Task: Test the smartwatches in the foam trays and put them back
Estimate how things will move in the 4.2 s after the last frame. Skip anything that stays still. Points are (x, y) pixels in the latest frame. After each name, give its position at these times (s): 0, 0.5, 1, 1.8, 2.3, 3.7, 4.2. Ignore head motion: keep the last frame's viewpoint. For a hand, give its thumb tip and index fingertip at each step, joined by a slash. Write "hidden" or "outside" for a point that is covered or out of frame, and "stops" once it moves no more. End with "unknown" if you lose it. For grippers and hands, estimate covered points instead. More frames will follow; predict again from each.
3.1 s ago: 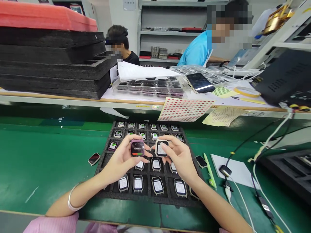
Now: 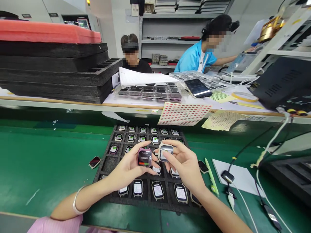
purple smartwatch: (144, 157) (142, 155) (140, 154) (137, 151) (122, 156) hidden (111, 165)
silver smartwatch: (166, 153) (165, 154) (163, 152) (159, 154) (137, 158) (127, 168) (127, 168)
silver smartwatch: (139, 168) (139, 168) (139, 168) (139, 168) hidden (148, 153) (144, 149)
silver smartwatch: (156, 170) (156, 170) (156, 170) (156, 170) hidden (167, 151) (164, 151)
left hand: (151, 165)/(152, 141) (151, 164)/(150, 138) (148, 161)/(147, 135) (146, 152)/(147, 137) (130, 164)/(127, 138) (151, 161)/(152, 149) (148, 161)/(151, 143)
right hand: (164, 150)/(162, 142) (166, 151)/(161, 141) (164, 157)/(161, 136) (161, 160)/(157, 140) (136, 165)/(134, 147) (165, 161)/(161, 140) (163, 154)/(159, 141)

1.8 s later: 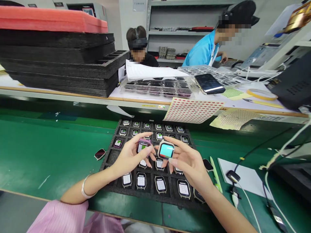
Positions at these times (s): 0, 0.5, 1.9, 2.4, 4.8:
purple smartwatch: (143, 146) (126, 150) hidden (116, 157) (116, 157)
silver smartwatch: (166, 150) (141, 153) (132, 162) stops
silver smartwatch: (143, 163) hidden (154, 149) (150, 145) hidden
silver smartwatch: (159, 164) hidden (171, 148) (168, 148) hidden
left hand: (152, 148)/(153, 133) (136, 158)/(133, 133) (156, 157)/(158, 145) (154, 157)/(157, 139) unknown
right hand: (168, 156)/(165, 137) (141, 160)/(139, 142) (172, 158)/(168, 137) (170, 151)/(166, 137) unknown

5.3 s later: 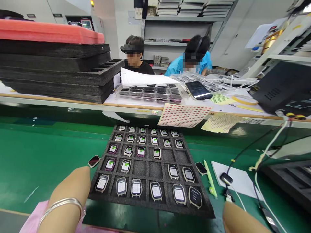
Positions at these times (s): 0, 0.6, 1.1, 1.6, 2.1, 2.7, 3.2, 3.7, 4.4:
silver smartwatch: hidden (133, 147) (144, 153) (140, 149) (139, 150) (140, 152) (142, 167) stops
silver smartwatch: hidden (162, 151) (165, 152) (160, 150) (161, 152) (158, 154) (153, 169) (154, 169) (156, 169)
silver smartwatch: (173, 172) (173, 172) (173, 172) (173, 172) (173, 172) hidden hidden (176, 172) (167, 149)
silver smartwatch: (189, 175) (189, 175) (189, 175) (189, 175) (189, 175) (189, 175) (189, 175) (188, 176) (188, 151)

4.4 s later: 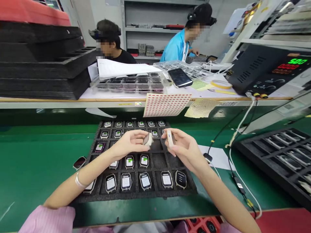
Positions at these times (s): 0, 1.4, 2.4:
silver smartwatch: (148, 139) (129, 135) (128, 139)
silver smartwatch: (170, 138) (150, 139) (149, 141)
left hand: (150, 150)/(152, 137) (129, 133)/(134, 126) (130, 137)/(135, 127)
right hand: (168, 144)/(166, 130) (154, 135)/(148, 128) (154, 139)/(149, 130)

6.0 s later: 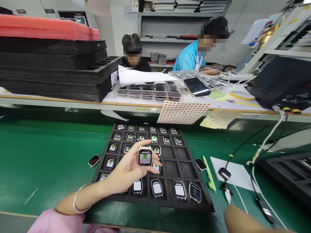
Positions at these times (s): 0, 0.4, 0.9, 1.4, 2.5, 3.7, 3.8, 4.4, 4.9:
silver smartwatch: (145, 157) (142, 153) (143, 153) (140, 151) (141, 150) (142, 151) (143, 153) (175, 170) (174, 170)
silver smartwatch: hidden hidden hidden hidden (167, 150) (167, 152) (171, 154) (188, 172) (188, 172)
left hand: (152, 166)/(153, 141) (151, 155)/(152, 138) (151, 159)/(150, 137) (147, 148)/(148, 136) (149, 158)/(147, 135) (152, 157)/(150, 136) (153, 162)/(151, 139) (177, 178)/(177, 166) (180, 201)/(177, 186)

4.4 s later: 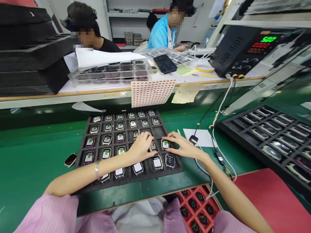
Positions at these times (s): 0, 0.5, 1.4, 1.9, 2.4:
silver smartwatch: (157, 162) (159, 162) (111, 126) (115, 128) (113, 130)
silver smartwatch with dark screen: (170, 161) (170, 160) (136, 121) (132, 124) (134, 126)
left hand: (155, 151)/(155, 141) (160, 169)/(157, 158) (124, 138)/(123, 126) (125, 135)/(127, 122) (123, 136)/(126, 121)
right hand: (167, 148)/(161, 138) (169, 167)/(170, 158) (138, 129)/(138, 116) (137, 125)/(134, 118) (141, 125)/(136, 120)

